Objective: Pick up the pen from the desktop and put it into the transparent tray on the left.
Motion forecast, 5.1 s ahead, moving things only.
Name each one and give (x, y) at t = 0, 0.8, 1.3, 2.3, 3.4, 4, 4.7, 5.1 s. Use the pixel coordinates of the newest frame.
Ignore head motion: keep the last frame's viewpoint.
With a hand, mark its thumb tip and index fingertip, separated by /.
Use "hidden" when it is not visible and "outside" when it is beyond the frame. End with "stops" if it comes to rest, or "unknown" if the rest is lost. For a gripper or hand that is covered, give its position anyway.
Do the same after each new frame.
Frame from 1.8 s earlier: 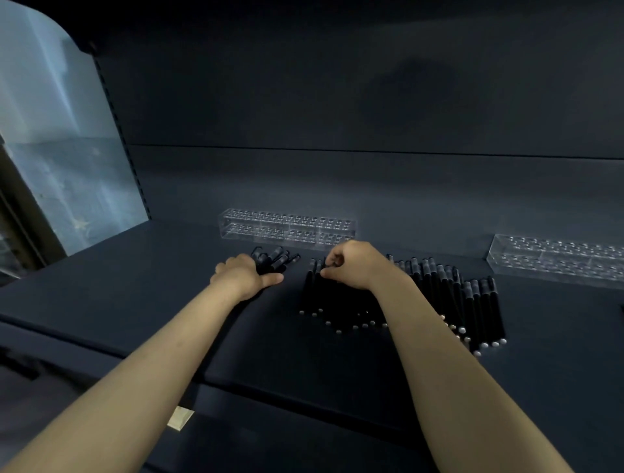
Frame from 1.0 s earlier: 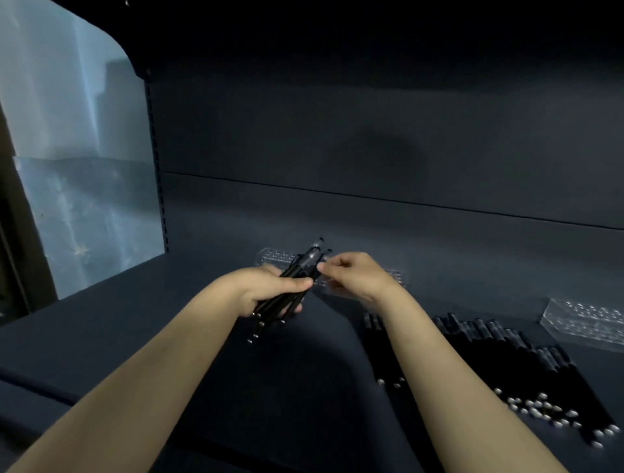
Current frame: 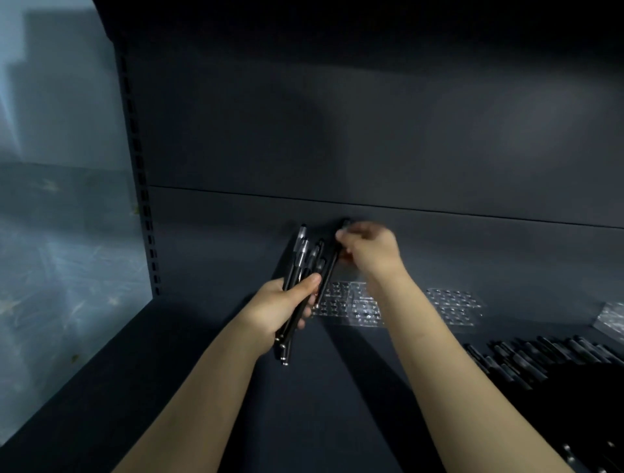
bunch of black pens: (296, 293) (281, 286) (281, 287) (282, 282) (286, 283) (281, 284) (284, 279) (290, 280)
black capped pen: (331, 265) (329, 250) (317, 260) stops
black capped pen: hidden hidden hidden (335, 246) (329, 266) stops
black capped pen: hidden hidden hidden hidden hidden (358, 238) (342, 261) (337, 260)
left hand: (318, 273)/(315, 292) (300, 268)/(301, 278) (298, 267)/(302, 277) (302, 262)/(306, 269) (305, 265)/(309, 270) (300, 265)/(307, 273) (303, 258)/(311, 264) (306, 268)/(308, 268)
right hand: (341, 231)/(348, 225) (333, 230)/(342, 213) (331, 231)/(325, 216) (362, 216)/(367, 209) (334, 235)/(333, 227) (380, 210)/(386, 200) (344, 235)/(348, 231) (335, 230)/(334, 224)

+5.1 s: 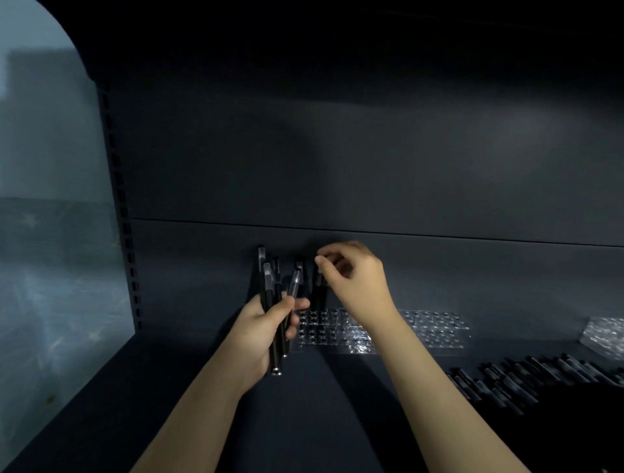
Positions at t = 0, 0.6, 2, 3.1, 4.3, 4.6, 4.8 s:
bunch of black pens: (276, 311) (274, 315) (285, 321) (291, 312) (302, 312) (302, 304) (308, 305)
black capped pen: hidden (353, 262) (337, 296) stops
black capped pen: hidden hidden (362, 264) hidden (346, 297) stops
black capped pen: hidden hidden hidden (306, 289) (355, 288) (355, 297) (355, 297)
left hand: (292, 298)/(294, 298) (293, 293)/(295, 305) (300, 291)/(311, 300) (306, 289)/(317, 296) (309, 295)/(321, 296) (310, 292)/(324, 298) (318, 291)/(331, 308)
right hand: (320, 258)/(318, 252) (367, 237)/(374, 227) (373, 231)/(386, 228) (317, 261)/(319, 255) (359, 263)/(360, 254) (354, 261)/(358, 251) (326, 266)/(323, 262)

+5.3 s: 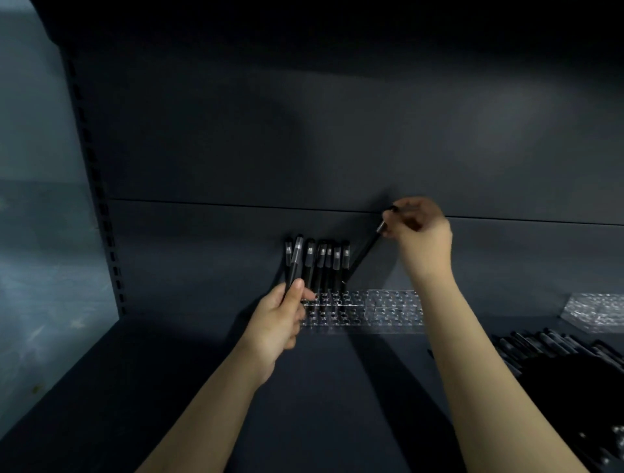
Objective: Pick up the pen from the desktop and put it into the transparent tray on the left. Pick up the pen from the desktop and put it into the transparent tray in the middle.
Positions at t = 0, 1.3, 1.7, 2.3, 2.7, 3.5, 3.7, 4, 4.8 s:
bunch of black pens: hidden hidden hidden hidden hidden (482, 397) (478, 402) (468, 397) (483, 382)
black capped pen: (369, 246) (356, 272) stops
black capped pen: hidden (360, 247) (379, 254) (367, 276) stops
left hand: (299, 280)/(313, 297) (299, 290)/(276, 280) (303, 293)/(281, 293) (305, 294)/(281, 292) (390, 328)/(362, 321) (529, 369)/(440, 347) (527, 367)/(439, 346) (512, 369)/(435, 348) (517, 353)/(491, 356)
right hand: (386, 216)/(393, 211) (378, 216)/(385, 206) (386, 223)/(390, 213) (368, 252)/(374, 239) (460, 306)/(461, 296) (536, 364)/(511, 331) (539, 363)/(513, 332) (542, 363)/(517, 332) (537, 328)/(516, 314)

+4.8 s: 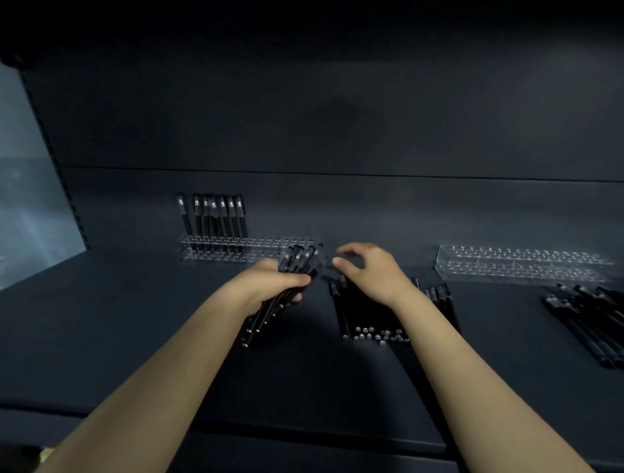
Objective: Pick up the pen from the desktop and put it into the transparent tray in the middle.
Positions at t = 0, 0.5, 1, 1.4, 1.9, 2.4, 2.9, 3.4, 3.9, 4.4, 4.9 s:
bunch of black pens: (279, 294) (230, 264) (210, 260) (211, 260) (211, 255) (211, 254) (211, 255) (212, 253) (211, 254) (211, 257) (214, 261)
black capped pen: hidden (252, 229) (229, 199) (226, 201) (227, 214) (222, 215) (216, 215) stops
black capped pen: hidden hidden hidden hidden hidden (196, 226) (237, 192) (229, 202) (213, 213) (206, 212) (206, 212)
black capped pen: hidden hidden hidden hidden hidden hidden hidden hidden hidden (218, 227) (268, 205)
left hand: (309, 275)/(299, 279) (253, 235)/(254, 246) (225, 231)/(230, 238) (225, 232)/(230, 235) (223, 224)/(233, 231) (226, 222)/(233, 222) (226, 226)/(228, 227) (224, 224)/(229, 227) (226, 227)/(226, 226) (231, 228)/(233, 227) (223, 223)/(229, 226)
right hand: (330, 257)/(332, 250) (277, 207)/(288, 199) (259, 186)/(259, 171) (257, 188)/(256, 174) (249, 203)/(246, 190) (234, 202)/(241, 197) (280, 179)/(280, 167) (267, 190)/(266, 181) (244, 195)/(244, 195) (240, 199)/(241, 194) (288, 177)/(289, 174)

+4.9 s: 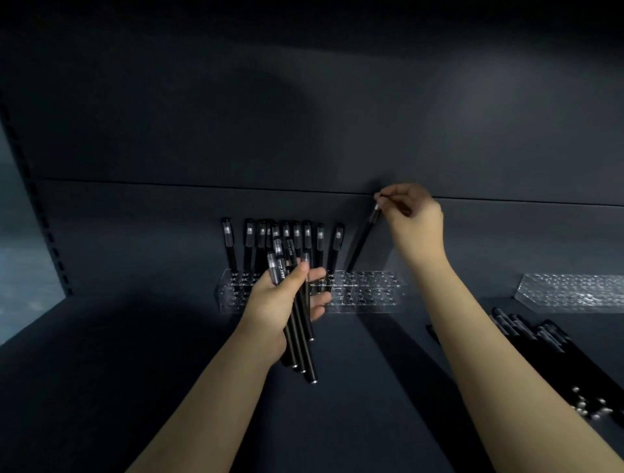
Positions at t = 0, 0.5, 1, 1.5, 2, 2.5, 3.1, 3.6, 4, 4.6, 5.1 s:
bunch of black pens: (296, 314) (299, 311) (295, 308) (292, 316) (299, 310) (298, 310) (301, 308) (301, 311) (302, 317) (307, 309) (326, 303)
black capped pen: (364, 236) (344, 259) stops
black capped pen: hidden hidden (311, 275) (367, 235) (363, 236) (355, 252) (353, 261) stops
black capped pen: hidden hidden hidden hidden hidden hidden hidden (339, 251) (378, 234) (363, 256) (362, 262)
left hand: (308, 262)/(308, 264) (312, 265)/(313, 266) (310, 261)/(314, 262) (308, 270)/(305, 275) (314, 270)/(315, 273) (313, 269)/(314, 275) (317, 268)/(315, 270) (320, 270)/(322, 276) (316, 276)/(319, 283) (322, 273)/(322, 274) (344, 258)/(348, 262)
right hand: (382, 199)/(384, 196) (355, 224)/(348, 221) (316, 244)/(316, 236) (386, 206)/(387, 194) (376, 208)/(377, 195) (363, 225)/(359, 218) (343, 221)/(340, 219) (357, 214)/(361, 204) (398, 204)/(400, 192) (367, 229)/(366, 222) (349, 242)/(346, 232)

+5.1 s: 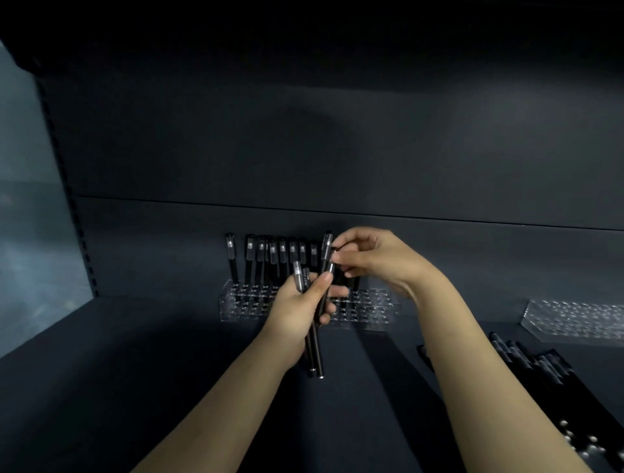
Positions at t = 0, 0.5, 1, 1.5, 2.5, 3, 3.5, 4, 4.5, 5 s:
bunch of black pens: (311, 316) (318, 326) (322, 322) (328, 324) (330, 327) (329, 320) stops
black capped pen: (326, 275) (384, 255) (380, 254) (368, 275) stops
black capped pen: hidden hidden hidden (347, 269) (389, 254) (377, 274) stops
black capped pen: hidden hidden hidden hidden hidden hidden (344, 283) (361, 272) (410, 253) (394, 270)
left hand: (331, 273)/(334, 277) (333, 280)/(337, 295) (332, 286)/(333, 287) (343, 281)/(346, 286) (342, 284)/(339, 290) (348, 280)/(350, 292) (350, 273)/(351, 290) (347, 273)/(354, 291) (347, 279)/(354, 301) (318, 260)/(351, 302)
right hand: (335, 258)/(334, 249) (395, 229)/(395, 217) (390, 233)/(389, 222) (367, 236)/(364, 232) (400, 231)/(404, 219) (380, 251)/(382, 241) (369, 235)/(368, 235) (386, 231)/(390, 228) (433, 214)/(433, 208) (404, 237)/(403, 238)

